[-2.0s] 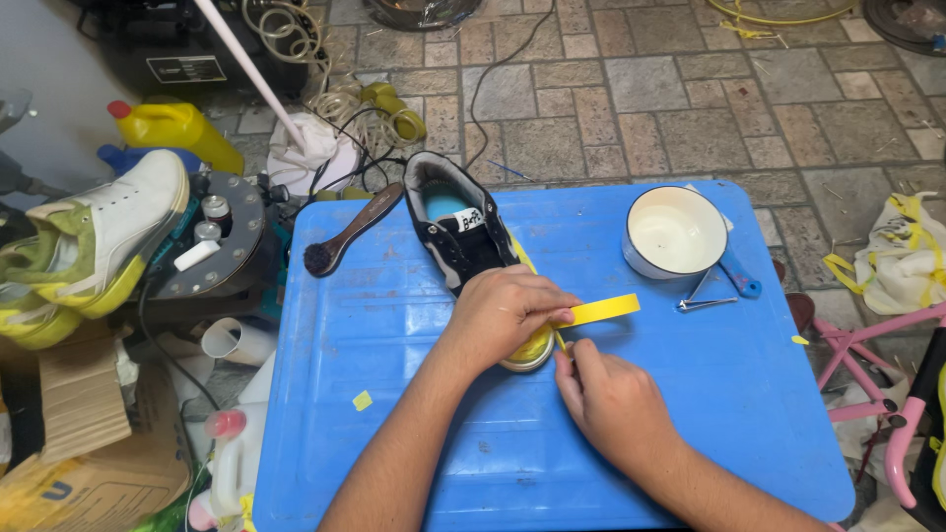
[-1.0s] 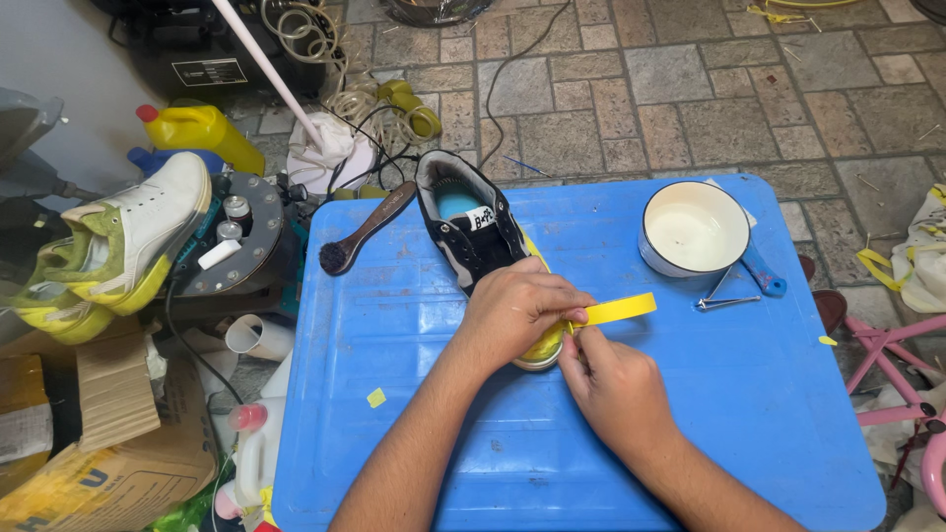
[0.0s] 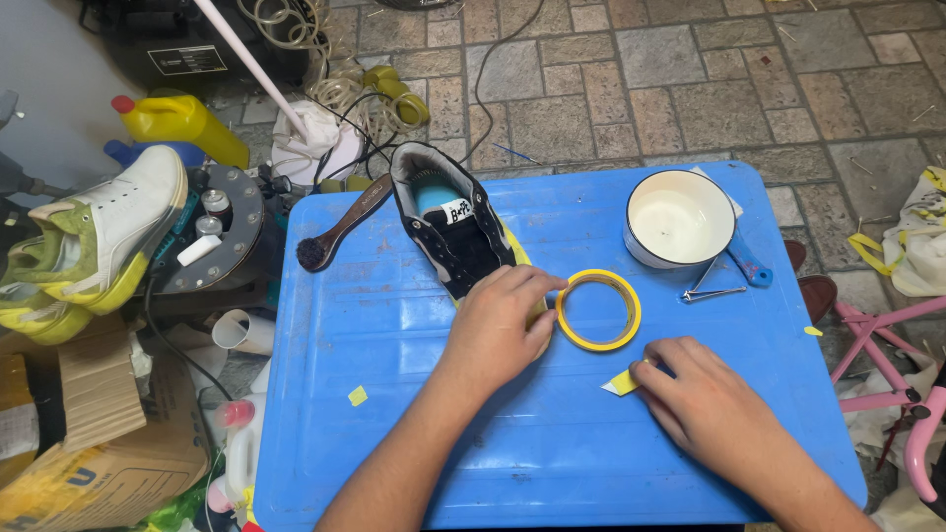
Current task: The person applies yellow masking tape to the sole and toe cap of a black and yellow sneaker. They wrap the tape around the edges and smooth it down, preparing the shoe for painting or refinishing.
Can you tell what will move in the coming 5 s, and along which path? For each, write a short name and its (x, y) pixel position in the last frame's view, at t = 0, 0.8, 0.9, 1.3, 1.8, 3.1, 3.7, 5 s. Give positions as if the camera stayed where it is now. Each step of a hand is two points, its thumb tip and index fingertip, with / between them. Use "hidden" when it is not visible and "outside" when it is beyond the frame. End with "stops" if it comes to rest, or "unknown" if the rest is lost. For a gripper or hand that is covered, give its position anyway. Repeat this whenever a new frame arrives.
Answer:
black sneaker with yellow-taped toe: (471, 250) (477, 252) (474, 252) (470, 253) (483, 260) (482, 262) (475, 266) (469, 277)
left hand: (547, 317)/(559, 288) (489, 347)/(487, 325) (487, 342)/(480, 323) (443, 241)/(425, 205) (509, 216)/(488, 171) (470, 230)/(483, 196) (442, 249)/(406, 216) (435, 258)/(426, 217)
right hand: (641, 400)/(634, 368) (563, 340)/(564, 325) (563, 341)/(559, 325) (565, 359)/(560, 314) (522, 371)/(548, 264) (514, 381)/(534, 275) (523, 372)/(520, 289) (451, 227)/(459, 206)

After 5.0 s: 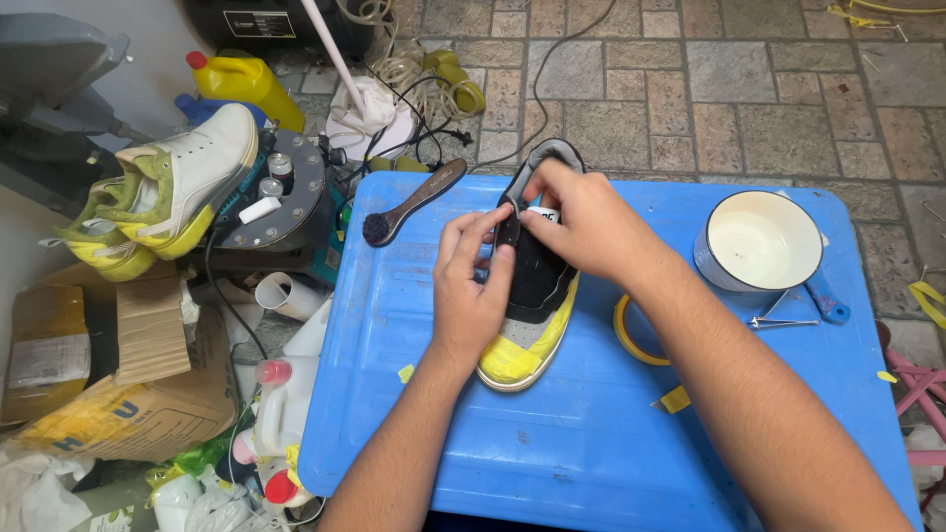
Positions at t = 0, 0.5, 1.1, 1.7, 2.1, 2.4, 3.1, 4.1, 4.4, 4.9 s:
black sneaker with yellow-taped toe: (535, 273) (538, 263) (552, 256) stops
roll of yellow masking tape: (655, 327) (655, 327) (669, 302) (650, 324) (615, 329) (618, 324) (601, 333) (590, 332) (590, 334) (606, 332)
left hand: (508, 250)/(507, 208) (533, 267)/(498, 205) (569, 289)/(568, 265) (604, 328)/(599, 319) (562, 306)/(554, 311) (518, 303)/(512, 305) (511, 324)/(513, 327) (514, 327)/(507, 328) (521, 310)/(516, 300) (535, 321)/(524, 301)
right hand: (526, 220)/(535, 200) (613, 268)/(615, 253) (681, 355)/(689, 335) (652, 380)/(651, 350) (624, 349)/(627, 321) (631, 347)/(640, 317) (631, 347)/(616, 327) (617, 352)/(608, 326) (625, 362)/(609, 334) (648, 361)/(620, 334)

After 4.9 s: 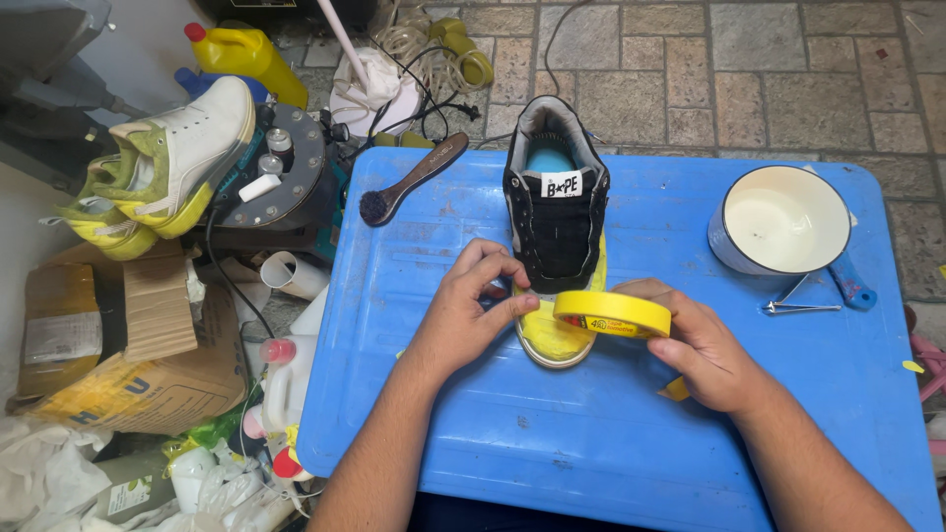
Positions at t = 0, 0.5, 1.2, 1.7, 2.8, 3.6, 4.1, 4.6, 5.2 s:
roll of yellow masking tape: (612, 313) (631, 315) (649, 304) (669, 307) (677, 315) (690, 301) (690, 283) (696, 288) (701, 287)
small blade with yellow taped grip: (676, 389) (676, 389) (676, 389) (676, 389) (676, 389) (665, 384) (645, 321) (638, 310) (638, 307)
left hand: (535, 303)/(524, 282) (538, 300)/(525, 283) (624, 365)/(591, 249) (610, 357)/(590, 256) (632, 326)/(643, 286) (652, 320)/(651, 301) (666, 294)/(664, 280) stops
right hand: (652, 345)/(625, 316) (684, 325)/(639, 336) (700, 314)/(654, 321) (717, 313)/(691, 330) (701, 323)/(690, 308) (662, 392)/(682, 385) (642, 347)/(659, 349) (629, 327)/(648, 329) (629, 325)/(646, 333)

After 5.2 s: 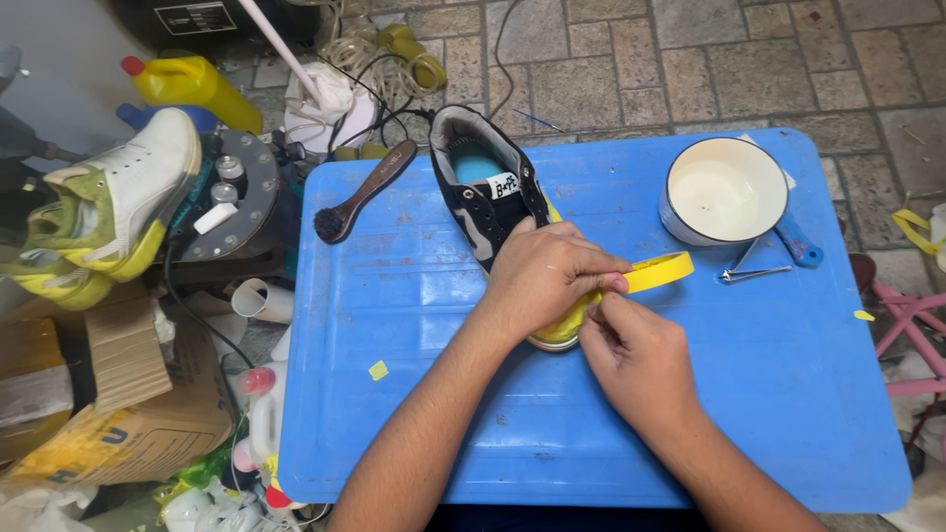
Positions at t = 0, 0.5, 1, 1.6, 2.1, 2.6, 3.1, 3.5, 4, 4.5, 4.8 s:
roll of yellow masking tape: (649, 273) (651, 273) (648, 272) (650, 255) (613, 230) (606, 233) (614, 242) (650, 243) (646, 254) (605, 278) (597, 282)
small blade with yellow taped grip: (596, 299) (594, 300) (599, 307) (618, 328) (609, 353) (614, 344) (664, 321) hidden hidden hidden hidden
left hand: (623, 284)/(621, 272) (621, 284)/(624, 273) (625, 285)/(622, 275) (614, 268)/(617, 255) (555, 255)/(570, 246) (543, 243)/(560, 242) (556, 266)/(580, 254) (578, 271)/(575, 235) (574, 268)/(541, 226) (491, 300)/(453, 285) (489, 303)/(456, 291)
right hand: (587, 317)/(603, 323) (590, 320)/(604, 322) (592, 329)/(603, 327) (619, 348)/(630, 328) (609, 360)/(613, 356) (611, 355)/(607, 338) (659, 334)/(675, 283) (628, 249)/(621, 233) (616, 253)/(614, 240) (618, 250)/(614, 249) (611, 250)/(611, 251)

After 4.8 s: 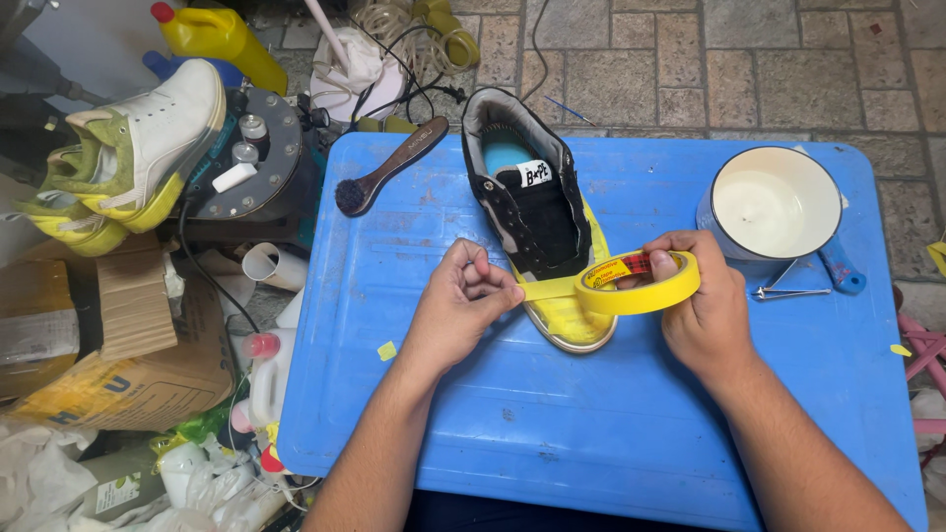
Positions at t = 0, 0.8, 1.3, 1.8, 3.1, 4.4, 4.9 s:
roll of yellow masking tape: (637, 281) (636, 284) (637, 283) (633, 285) (658, 262) (670, 256) (671, 262)
left hand: (519, 291)/(485, 275) (519, 289)/(486, 277) (525, 293)/(497, 290) (523, 301)/(509, 281) (542, 299)/(578, 285) (585, 349)/(596, 283) (608, 353)/(605, 276)
right hand: (657, 249)/(655, 250) (658, 251)/(656, 253) (660, 252)/(659, 253) (632, 268)/(653, 249) (680, 250)/(682, 247) (704, 254)/(698, 236) (690, 264)/(691, 247)

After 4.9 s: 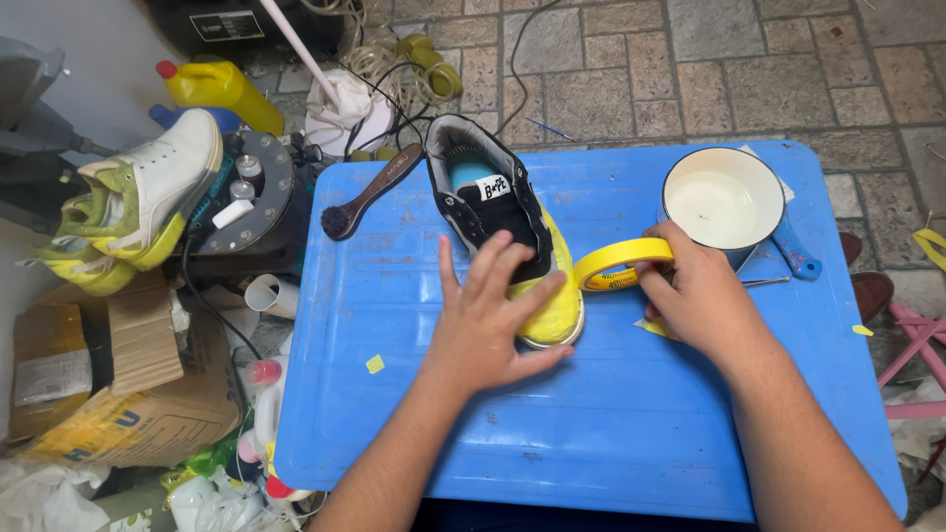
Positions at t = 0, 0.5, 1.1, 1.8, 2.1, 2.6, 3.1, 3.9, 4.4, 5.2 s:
black sneaker with yellow-taped toe: (506, 233) (503, 237) (504, 236) (502, 235) (499, 236) (500, 238) (499, 240) (496, 237) (506, 245) (518, 275)
roll of yellow masking tape: (624, 263) (623, 274) (620, 266) (626, 266) (620, 268) (618, 270) (619, 271) (643, 264) (609, 291) (609, 291)
small blade with yellow taped grip: (655, 327) (655, 327) (655, 327) (654, 328) (597, 321) (581, 292) (581, 291) (670, 330) (646, 376) hidden
left hand: (570, 351)/(559, 279) (575, 348)/(571, 282) (599, 282)/(605, 245) (605, 273)/(602, 262) (601, 275)/(601, 264) (601, 275)/(606, 264) (599, 275)/(606, 268) (586, 286)/(584, 256) (594, 384)/(579, 299) (519, 228)/(499, 212)
right hand: (640, 263)/(641, 248) (640, 289)/(619, 250) (637, 279)/(626, 245) (648, 338)/(669, 325) (594, 336)/(615, 328) (579, 313)/(590, 311) (579, 315)/(590, 309) (676, 340)/(679, 327) (652, 379)/(653, 364) (549, 280)/(577, 211)

